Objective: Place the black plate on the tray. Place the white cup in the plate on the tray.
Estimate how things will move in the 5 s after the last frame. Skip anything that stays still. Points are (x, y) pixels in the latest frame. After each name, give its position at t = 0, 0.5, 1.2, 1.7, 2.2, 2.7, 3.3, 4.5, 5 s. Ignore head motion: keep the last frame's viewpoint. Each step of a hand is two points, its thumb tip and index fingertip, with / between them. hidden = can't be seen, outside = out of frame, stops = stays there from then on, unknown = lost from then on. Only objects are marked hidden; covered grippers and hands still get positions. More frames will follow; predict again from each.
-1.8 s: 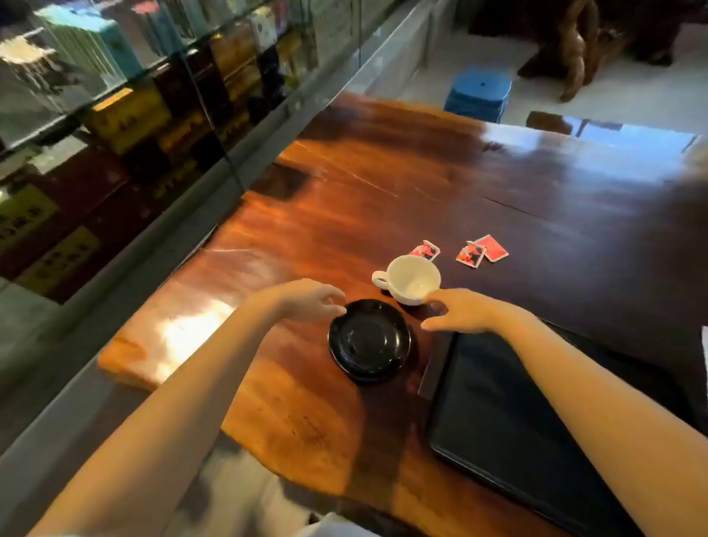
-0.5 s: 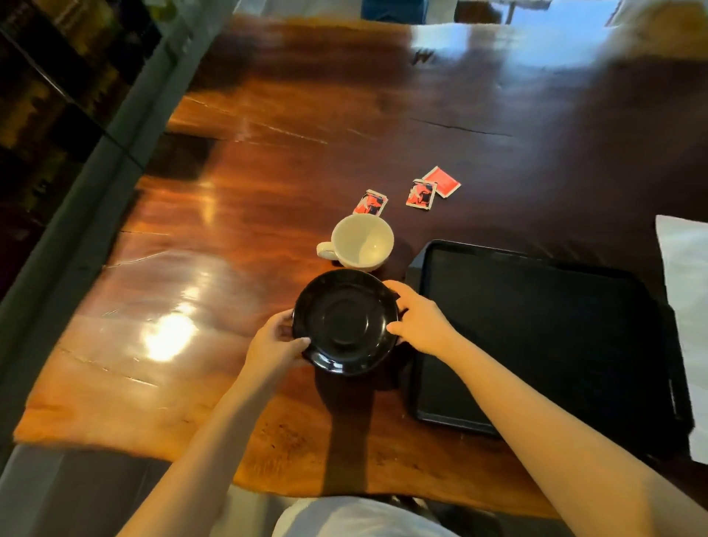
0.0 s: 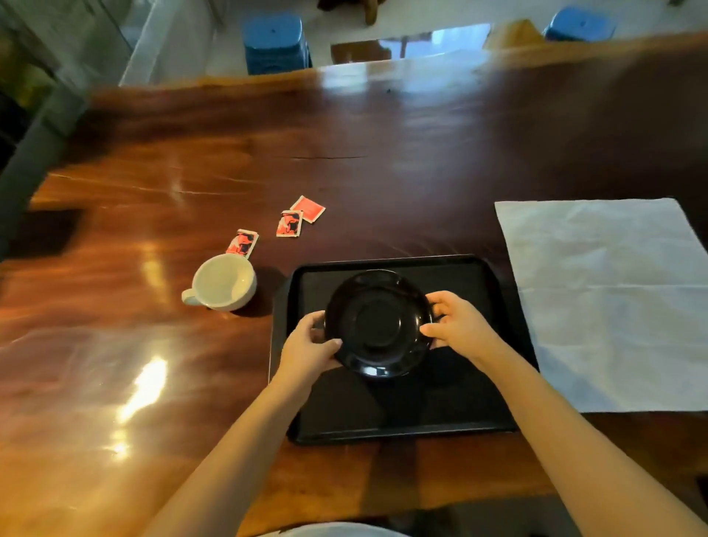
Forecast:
black plate: (378, 322) (452, 302) (445, 298) (445, 299) (451, 303) stops
white cup: (223, 282) (223, 282) (223, 282) (223, 282) (223, 282) (223, 282) (228, 280) (426, 274) (460, 286)
left hand: (339, 340)/(332, 312) (419, 318)/(408, 295) (413, 311)/(403, 289) (405, 302)/(391, 285) (283, 341)/(279, 331) (179, 331)/(174, 315) (208, 293)/(213, 275) (394, 286)/(398, 266) (428, 295)/(433, 279)
right hand: (422, 330)/(418, 301) (494, 310)/(490, 286) (489, 302)/(486, 287) (491, 302)/(488, 285) (375, 314)/(379, 301) (276, 300)/(273, 266) (237, 312)/(251, 273) (432, 311)/(441, 255) (468, 317)/(469, 271)

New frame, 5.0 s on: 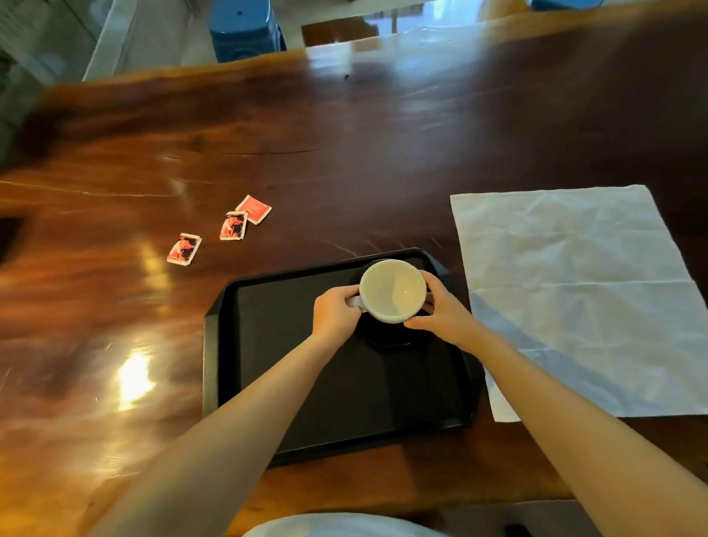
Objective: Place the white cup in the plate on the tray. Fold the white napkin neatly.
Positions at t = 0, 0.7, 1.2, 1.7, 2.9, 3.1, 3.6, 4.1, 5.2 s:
white cloth napkin: (581, 291) (581, 291) (581, 291) (581, 291) (588, 289) (592, 283) (604, 259) (583, 238) (557, 250)
left hand: (360, 301)/(368, 284) (360, 305)/(364, 281) (333, 293)/(334, 261) (452, 292)/(454, 266) (559, 389)/(559, 375) (539, 350)/(543, 337) (551, 240)/(545, 252) (492, 190)/(486, 196) (472, 204)/(464, 203)
right hand: (401, 323)/(406, 273) (403, 324)/(411, 274) (456, 319)/(461, 282) (553, 344)/(552, 300) (639, 383)/(641, 382) (659, 360)/(649, 353) outside (679, 175)/(670, 182) (618, 191)/(613, 191)

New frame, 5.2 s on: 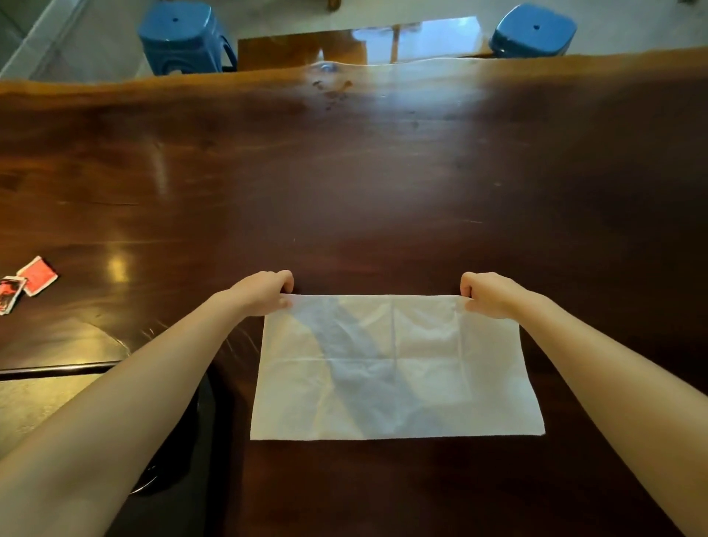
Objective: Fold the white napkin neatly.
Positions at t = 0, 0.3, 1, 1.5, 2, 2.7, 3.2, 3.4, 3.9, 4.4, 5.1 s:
white cloth napkin: (393, 363) (395, 370) (384, 350) (391, 254) (394, 340) (397, 355) (397, 345) (397, 345) (397, 345) (398, 347) (398, 338)
left hand: (291, 297)/(287, 293) (287, 304)/(280, 312) (247, 302)/(235, 302) (207, 245)/(206, 242) (266, 406)/(274, 409) (333, 321)/(343, 291) (335, 308)/(317, 279) (321, 307)/(303, 278) (302, 429)/(320, 403) (311, 424)/(312, 412) (281, 372)/(285, 371)
right hand: (472, 300)/(467, 299) (486, 303)/(484, 306) (523, 290)/(522, 289) (584, 222)/(590, 219) (531, 389)/(532, 390) (386, 327)/(389, 296) (450, 309)/(460, 277) (466, 308)/(479, 276) (455, 375)/(454, 353) (471, 409)/(469, 411) (509, 366)/(518, 373)

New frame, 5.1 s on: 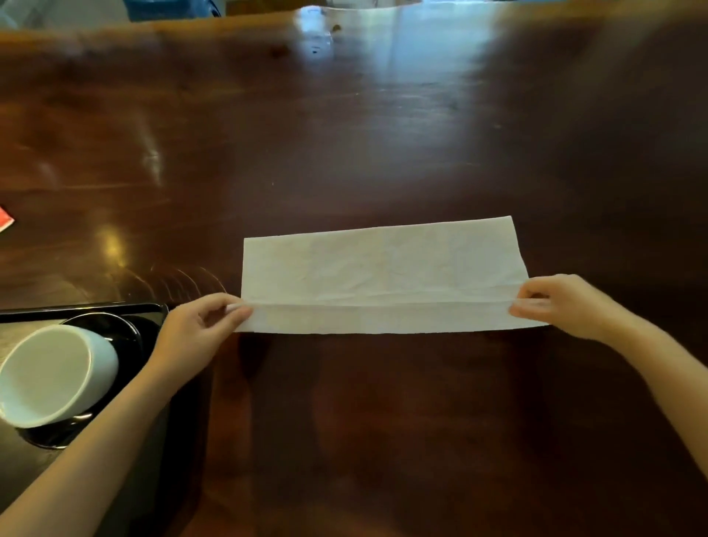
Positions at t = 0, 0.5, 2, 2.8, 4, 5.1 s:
white cloth napkin: (385, 280) (389, 260) (377, 257) (375, 255) (376, 284) (344, 282)
left hand: (250, 310)/(255, 309) (253, 231)/(255, 242) (244, 250)/(224, 243) (305, 253)/(277, 224) (408, 289)/(396, 250) (374, 286)/(364, 250)
right hand: (508, 309)/(517, 316) (509, 208)/(511, 224) (491, 197)/(508, 197) (451, 236)/(455, 203) (506, 293)/(523, 292) (386, 312)/(388, 282)

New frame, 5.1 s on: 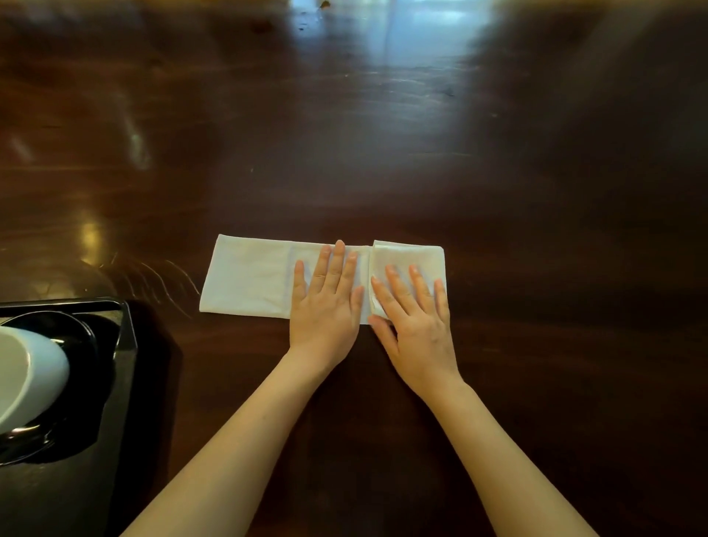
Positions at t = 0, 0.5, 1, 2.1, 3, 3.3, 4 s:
white cloth napkin: (326, 281) (325, 283) (327, 271) (336, 272) (329, 259) (322, 273) (325, 290)
left hand: (359, 285)/(349, 246) (378, 308)/(366, 273) (320, 300)/(304, 260) (318, 338)/(317, 298) (310, 206)/(305, 195) (284, 197)/(283, 197) (293, 256)/(285, 235)
right hand: (372, 314)/(375, 281) (393, 292)/(384, 250) (361, 347)/(382, 302) (348, 179)/(356, 193) (354, 151)/(350, 149) (360, 200)/(350, 186) (361, 270)/(350, 259)

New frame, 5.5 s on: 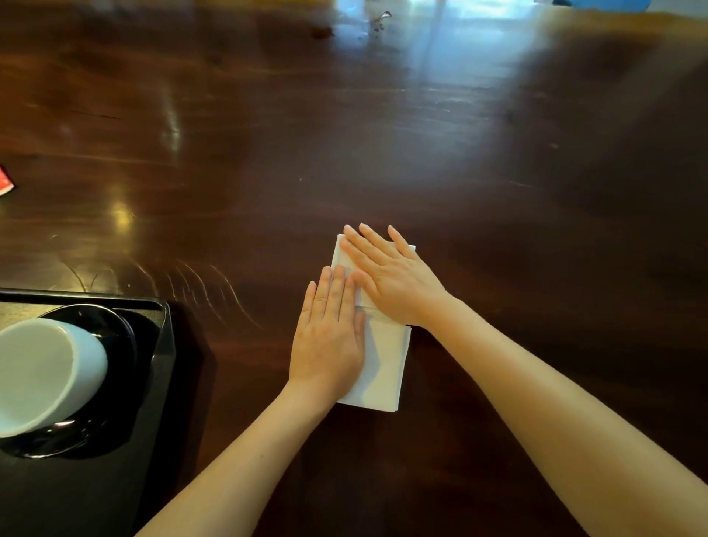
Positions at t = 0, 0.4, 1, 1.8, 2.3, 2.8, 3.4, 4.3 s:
white cloth napkin: (371, 321) (371, 321) (371, 321) (364, 315) (370, 296) (382, 287) (380, 289) (393, 290)
left hand: (358, 307)/(345, 276) (360, 311)/(345, 279) (327, 384)/(344, 326) (320, 360)/(330, 347) (339, 257)/(338, 267) (356, 239)/(341, 241) (378, 277)/(376, 244) (385, 257)/(375, 275)
right hand: (356, 267)/(345, 233) (401, 269)/(399, 230) (378, 377)/(376, 317) (393, 373)/(386, 349) (402, 305)/(401, 308) (420, 284)/(418, 301) (397, 280)/(405, 242) (427, 287)/(460, 242)

